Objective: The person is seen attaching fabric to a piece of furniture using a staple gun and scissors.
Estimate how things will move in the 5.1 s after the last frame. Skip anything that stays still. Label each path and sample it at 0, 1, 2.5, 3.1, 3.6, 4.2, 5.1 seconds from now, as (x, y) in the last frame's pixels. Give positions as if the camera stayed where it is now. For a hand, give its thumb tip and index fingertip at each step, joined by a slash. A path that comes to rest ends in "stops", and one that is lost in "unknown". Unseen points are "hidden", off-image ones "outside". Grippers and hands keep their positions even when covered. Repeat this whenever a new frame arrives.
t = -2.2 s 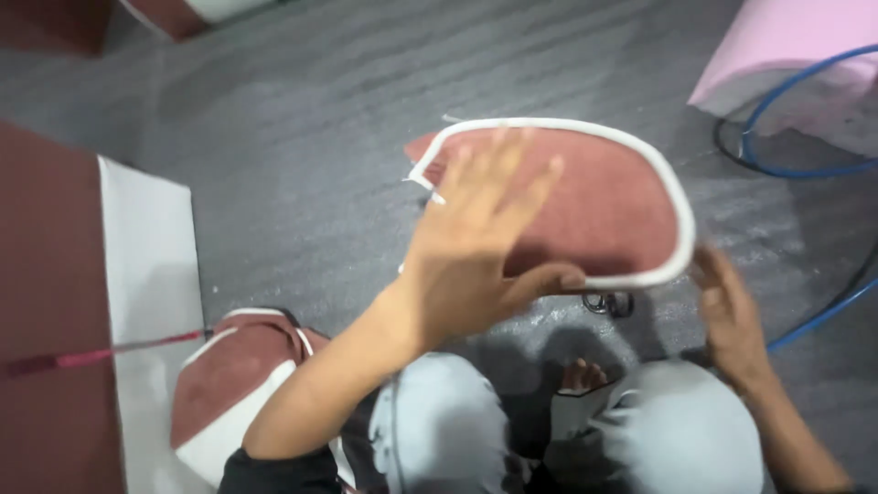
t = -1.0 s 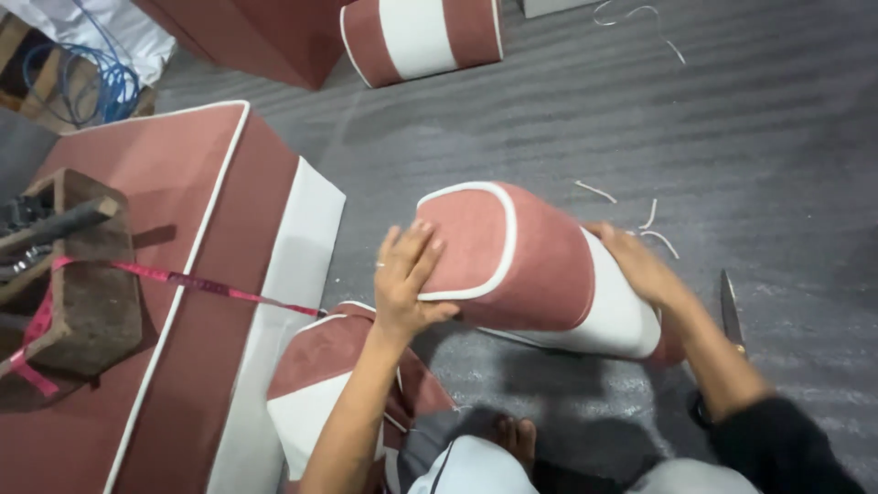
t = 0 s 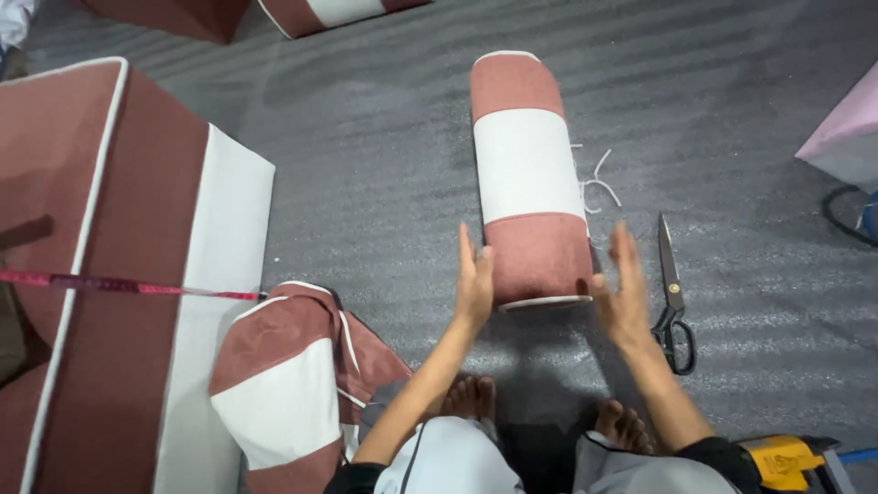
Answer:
red and white upholstered armrest cushion: (530, 178) (566, 252) (521, 276) (543, 256) (544, 238) (538, 264) (535, 267)
left hand: (492, 250)/(472, 229) (507, 396)/(497, 342) (526, 240)/(527, 239) (527, 234)/(496, 183) (492, 281)/(488, 228) (475, 298)/(489, 249) (524, 166)/(503, 106)
right hand: (592, 280)/(617, 224) (564, 411)/(605, 353) (554, 243)/(550, 222) (578, 171)/(603, 135) (627, 315)/(614, 264) (608, 321)/(655, 243) (590, 390)/(552, 401)

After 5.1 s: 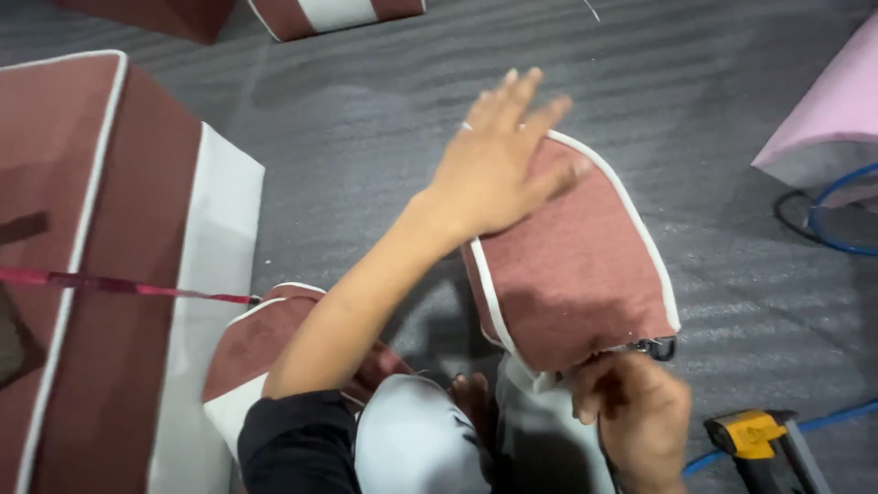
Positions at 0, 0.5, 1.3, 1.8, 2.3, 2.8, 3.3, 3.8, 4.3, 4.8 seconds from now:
red and white upholstered armrest cushion: (573, 254) (562, 255) (548, 255) (547, 264) (495, 170) (524, 140) (526, 148) (531, 157) (535, 162) (533, 150)
yellow pneumatic staple gun: (761, 453) (761, 453) (761, 453) (761, 453) (761, 453) (754, 431) (714, 340) (624, 275) (593, 282) (566, 329)
left hand: (570, 161)/(546, 108) (612, 151)/(559, 117) (637, 310)/(665, 222) (649, 340)/(678, 238) (583, 212)/(572, 97) (601, 186)/(588, 86) (590, 198)/(590, 93) (572, 168)/(605, 93) (566, 228)/(585, 102) (539, 171)/(537, 139)
right hand: (624, 365)/(585, 379) (608, 350)/(581, 371) (612, 377)/(603, 349) (606, 368)/(594, 367) (550, 243)/(539, 236) (703, 445)/(752, 436) (688, 377)/(697, 360) (585, 305)/(588, 288) (579, 304)/(587, 275) (555, 265)/(529, 260)

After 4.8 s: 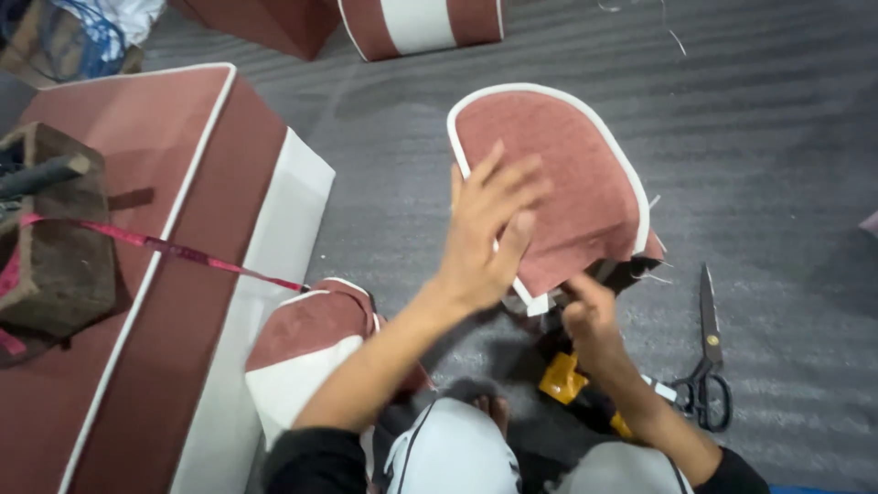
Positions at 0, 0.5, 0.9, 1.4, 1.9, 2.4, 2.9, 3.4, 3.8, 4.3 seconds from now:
yellow pneumatic staple gun: (593, 391) (593, 391) (593, 391) (593, 391) (593, 391) (593, 379) (604, 336) (583, 337) (608, 334) hidden
left hand: (535, 217)/(545, 185) (493, 239)/(539, 219) (511, 268)/(504, 206) (537, 282)/(536, 235) (536, 275)/(523, 177) (537, 274)/(518, 173) (530, 273)/(516, 178) (531, 281)/(513, 182) (524, 280)/(507, 184) (538, 359)/(483, 259)
right hand: (568, 312)/(549, 304) (535, 304)/(515, 311) (510, 299)/(514, 284) (521, 294)/(531, 279) (554, 328)/(548, 310) (578, 388)/(584, 352) (578, 373)/(581, 347) (573, 345)/(576, 322) (593, 373)/(588, 352) unknown

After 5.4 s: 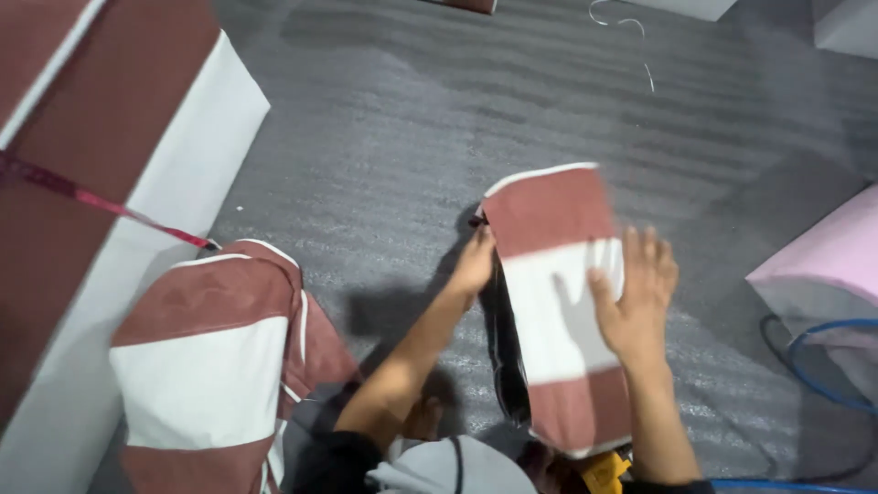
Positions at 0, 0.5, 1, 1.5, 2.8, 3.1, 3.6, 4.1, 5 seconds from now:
red and white upholstered armrest cushion: (565, 309) (534, 294) (525, 291) (519, 293) (548, 213) (557, 173) (551, 164) (540, 142) (520, 141)
yellow pneumatic staple gun: (601, 471) (601, 471) (601, 471) (601, 471) (675, 189) (649, 199) stops
left hand: (489, 228)/(499, 226) (492, 199)/(489, 206) (466, 318)/(453, 327) (430, 288)/(434, 311) (522, 150)/(519, 177) (531, 126)/(528, 153) (512, 164)/(514, 179) (500, 133)/(505, 154) (502, 134)/(516, 158)
right hand: (591, 279)/(629, 236) (582, 316)/(588, 311) (582, 360)/(557, 351) (575, 375)/(579, 362) (660, 193)/(683, 174) (619, 157)/(609, 160) (557, 129)/(555, 121) (547, 136)/(541, 125) (523, 129)/(519, 119)

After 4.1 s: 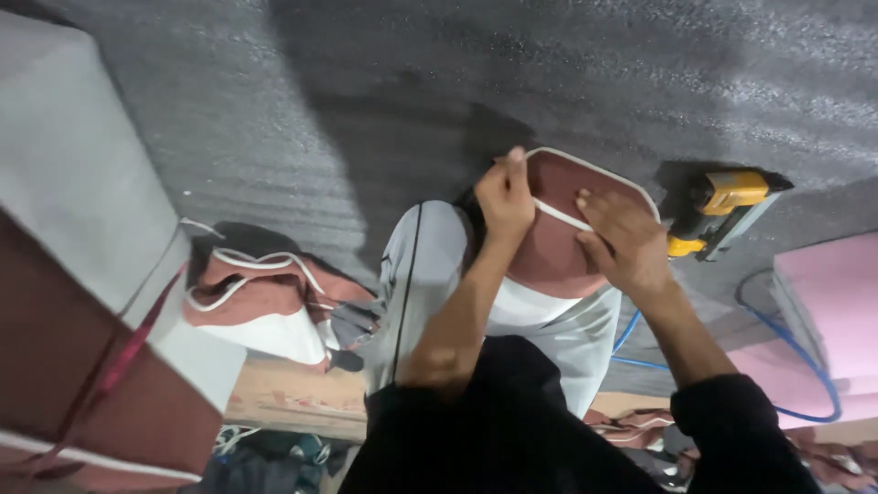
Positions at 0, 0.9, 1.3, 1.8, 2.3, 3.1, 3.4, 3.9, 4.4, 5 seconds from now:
red and white upholstered armrest cushion: (562, 240) (533, 236) (554, 241) (567, 234) (561, 230) (548, 229) (543, 225) (556, 232) (561, 226) (565, 230)
left hand: (521, 151)/(523, 177) (520, 174)/(536, 194) (536, 137)/(544, 163) (520, 126)/(530, 165) (510, 134)/(521, 171) (527, 210)/(533, 205) (526, 187)/(533, 192) (526, 155)/(519, 186) (503, 141)/(506, 157) (535, 145)/(524, 177)
right hand: (577, 236)/(581, 201) (544, 222)/(540, 212) (544, 215)/(552, 196) (585, 221)/(598, 213) (549, 214)/(569, 183) (547, 219)/(549, 210) (543, 211)/(549, 206) (526, 205)/(543, 185) (487, 256)/(516, 195) (640, 250)/(689, 224)

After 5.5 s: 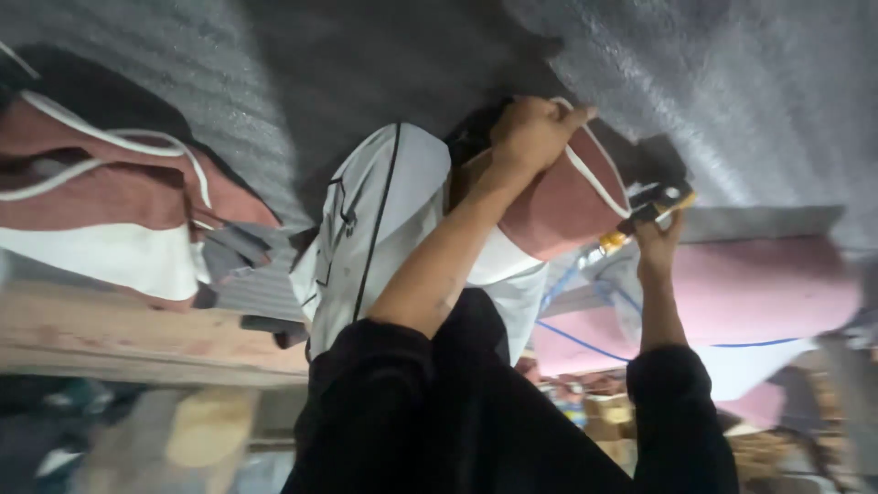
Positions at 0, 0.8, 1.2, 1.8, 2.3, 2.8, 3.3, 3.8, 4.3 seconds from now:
red and white upholstered armrest cushion: (549, 192) (557, 210) (567, 210) (577, 216) (537, 199) (527, 186) (548, 198) (548, 209) (564, 213)
yellow pneumatic staple gun: (656, 209) (629, 146) (624, 157) (568, 359) (629, 297) (702, 225) (692, 274) (692, 274) (673, 220)
left hand: (596, 109)/(562, 134) (586, 126)/(584, 123) (596, 143)/(591, 126) (553, 187)/(536, 184) (501, 136)/(479, 175) (507, 107)/(479, 130) (523, 90)/(498, 109) (524, 104)/(502, 122) (556, 136)/(539, 151)
right hand: (638, 222)/(671, 201) (623, 172)/(643, 178) (603, 175)/(635, 177) (559, 365)/(579, 364) (501, 432)/(507, 430) (648, 223)/(689, 223) (605, 252)/(618, 224) (563, 229)/(613, 226) (647, 218)/(694, 215)

